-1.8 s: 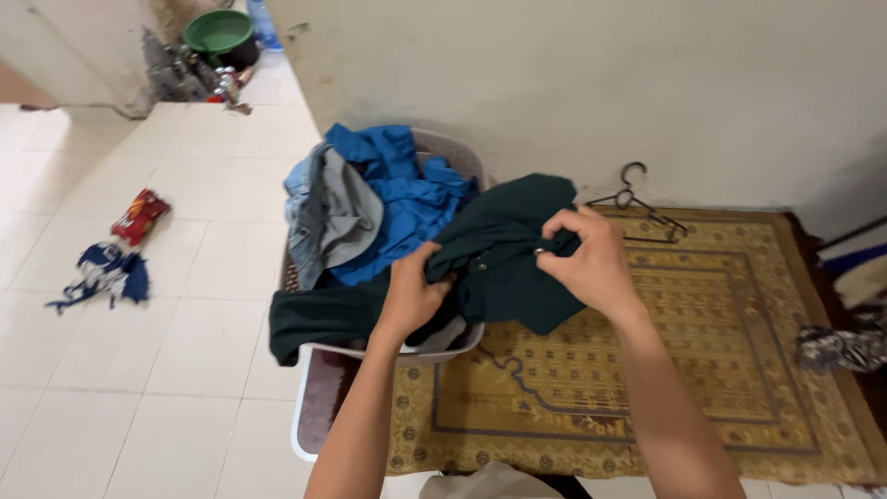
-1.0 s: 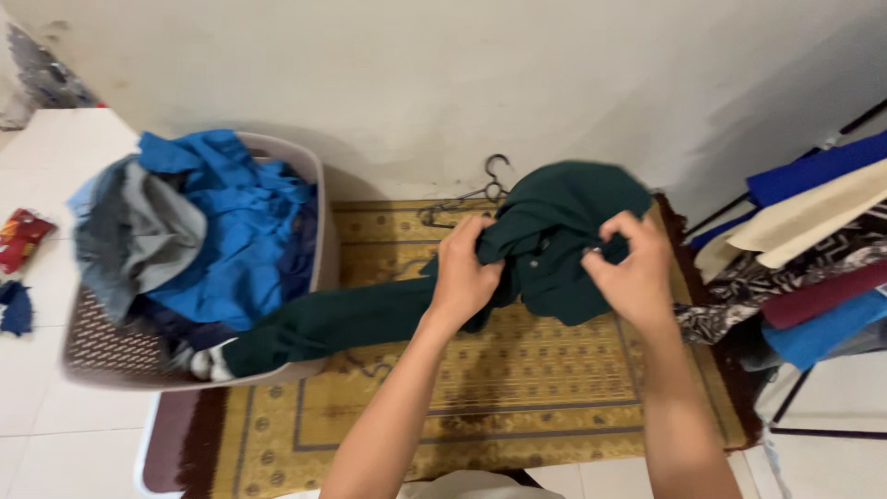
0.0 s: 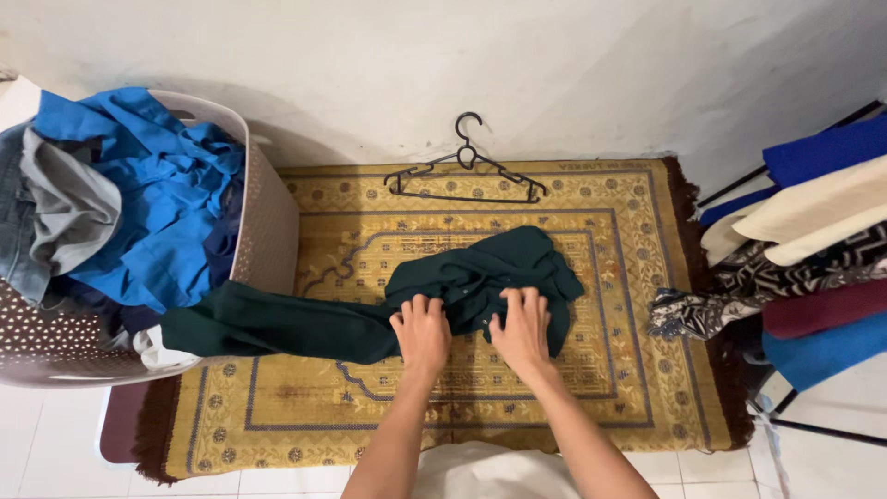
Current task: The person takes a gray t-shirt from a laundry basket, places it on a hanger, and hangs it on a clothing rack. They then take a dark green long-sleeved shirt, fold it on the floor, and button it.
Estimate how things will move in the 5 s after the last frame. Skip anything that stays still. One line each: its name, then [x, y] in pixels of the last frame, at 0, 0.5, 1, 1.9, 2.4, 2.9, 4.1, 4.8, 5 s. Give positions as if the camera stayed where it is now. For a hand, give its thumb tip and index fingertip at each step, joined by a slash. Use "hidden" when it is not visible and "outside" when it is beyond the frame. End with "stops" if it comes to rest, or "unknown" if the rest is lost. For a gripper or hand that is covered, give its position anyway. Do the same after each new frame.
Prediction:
dark green long-sleeved button shirt: [474, 284] [481, 291] [480, 301] [483, 293] [511, 245] [488, 268] [482, 277] [479, 282] [480, 284]
left hand: [440, 316]/[437, 304] [448, 275]/[446, 272] [389, 263]/[388, 262] [458, 283]/[418, 256] [498, 231]/[502, 222] [451, 304]/[444, 293] [455, 283]/[450, 275] [459, 299]/[447, 311] [459, 302]/[446, 312]
right hand: [493, 318]/[505, 291] [521, 318]/[527, 307] [589, 299]/[585, 291] [526, 265]/[558, 254] [529, 225]/[532, 222] [500, 329]/[508, 317] [472, 327]/[472, 325] [507, 287]/[501, 288] [519, 270]/[511, 282]

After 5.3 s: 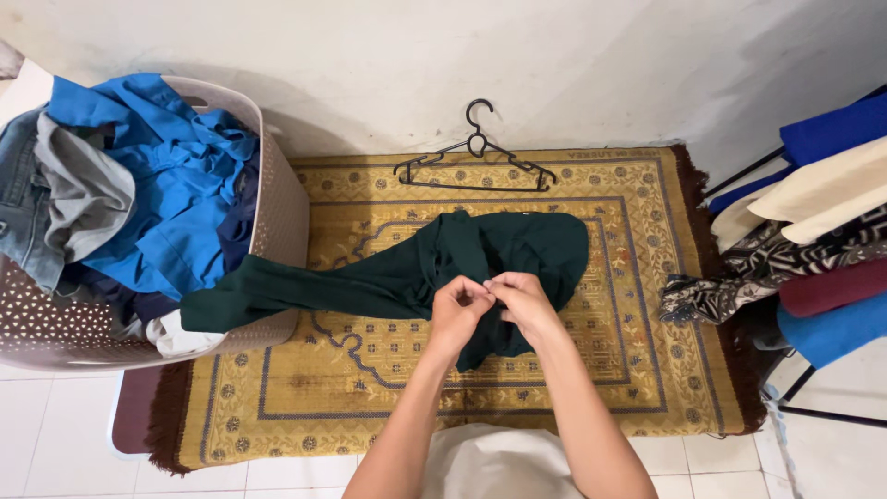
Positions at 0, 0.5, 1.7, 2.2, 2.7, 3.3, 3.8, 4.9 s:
left hand: [490, 291]/[483, 294] [476, 296]/[475, 298] [469, 304]/[472, 267] [433, 248]/[433, 228] [368, 272]/[374, 265] [460, 262]/[459, 259] [439, 198]/[440, 192] [496, 272]/[498, 268]
right hand: [487, 282]/[485, 291] [483, 307]/[487, 308] [483, 309]/[486, 266] [536, 259]/[542, 247] [607, 246]/[608, 248] [593, 221]/[596, 228] [472, 268]/[465, 263] [529, 294]/[527, 249]

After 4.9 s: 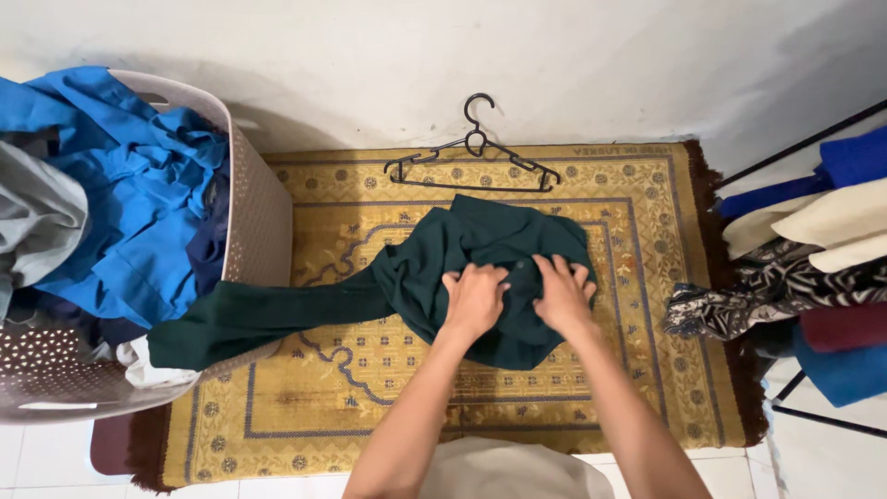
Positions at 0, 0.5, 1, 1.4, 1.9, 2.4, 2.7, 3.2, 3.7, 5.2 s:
dark green long-sleeved button shirt: [482, 266] [491, 269] [470, 277] [476, 271] [507, 270] [478, 265] [477, 263] [479, 260] [477, 258] [472, 271]
left hand: [503, 286]/[505, 281] [455, 249]/[461, 228] [407, 304]/[407, 287] [479, 278]/[467, 252] [479, 222]/[471, 215] [424, 318]/[420, 320] [449, 323]/[431, 300] [445, 234]/[440, 231] [486, 291]/[473, 246] [440, 311]/[431, 324]
right hand: [536, 307]/[536, 257] [574, 256]/[575, 243] [547, 295]/[548, 281] [521, 308]/[521, 291] [588, 233]/[595, 220] [523, 307]/[524, 286] [507, 304]/[523, 281] [522, 296]/[523, 255] [512, 296]/[511, 238] [549, 273]/[557, 280]

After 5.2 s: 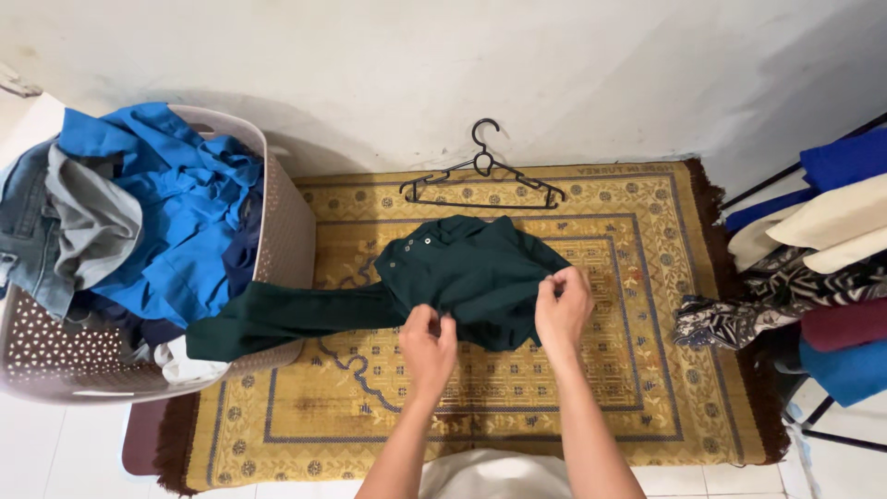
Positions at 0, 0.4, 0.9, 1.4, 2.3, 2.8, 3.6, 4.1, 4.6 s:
left hand: [444, 315]/[436, 327] [461, 334]/[464, 324] [454, 305]/[456, 296] [450, 308]/[455, 294] [466, 299]/[468, 293] [443, 260]/[446, 252] [490, 334]/[486, 335] [465, 319]/[463, 312] [475, 308]/[462, 321]
right hand: [548, 279]/[556, 286] [513, 315]/[515, 305] [504, 327]/[513, 303] [474, 318]/[488, 299] [497, 299]/[493, 262] [514, 268]/[510, 259] [513, 320]/[515, 313] [531, 309]/[534, 308] [506, 310]/[522, 305]

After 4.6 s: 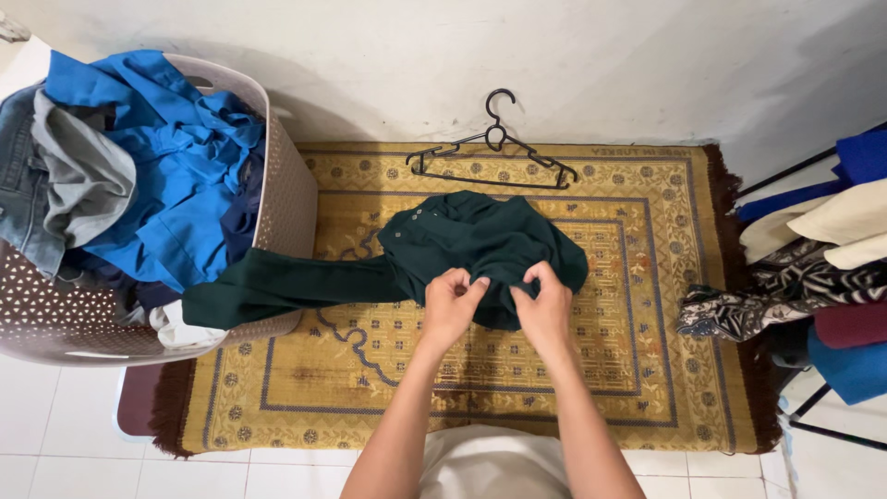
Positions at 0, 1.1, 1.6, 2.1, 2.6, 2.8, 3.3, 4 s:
left hand: [481, 280]/[467, 293] [491, 302]/[491, 296] [480, 277]/[474, 274] [438, 237]/[434, 243] [501, 267]/[481, 257] [482, 277]/[477, 273] [492, 294]/[499, 290] [510, 302]/[503, 289]
right hand: [512, 284]/[529, 280] [512, 280]/[529, 293] [520, 283]/[505, 259] [559, 253]/[560, 232] [518, 267]/[504, 268] [541, 264]/[522, 268] stops

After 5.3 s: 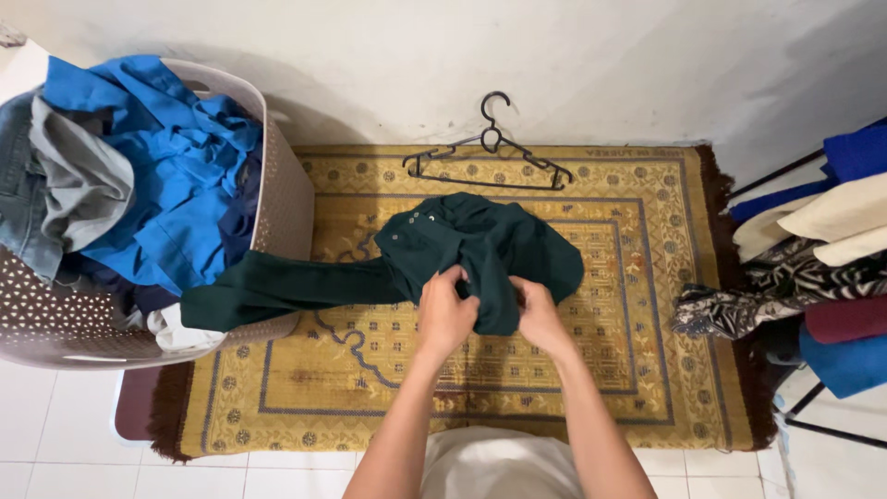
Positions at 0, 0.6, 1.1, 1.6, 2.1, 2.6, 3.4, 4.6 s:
left hand: [468, 298]/[465, 283] [477, 288]/[476, 279] [488, 274]/[483, 277] [499, 286]/[494, 279] [487, 278]/[504, 272] [486, 274]/[493, 275] [513, 290]/[494, 257] [524, 301]/[519, 287]
right hand: [493, 302]/[488, 282] [570, 269]/[564, 260] [517, 284]/[518, 284] [544, 269]/[534, 269] [544, 272]/[538, 275] [523, 292]/[532, 262] [530, 293]/[533, 271] [531, 288]/[543, 287]

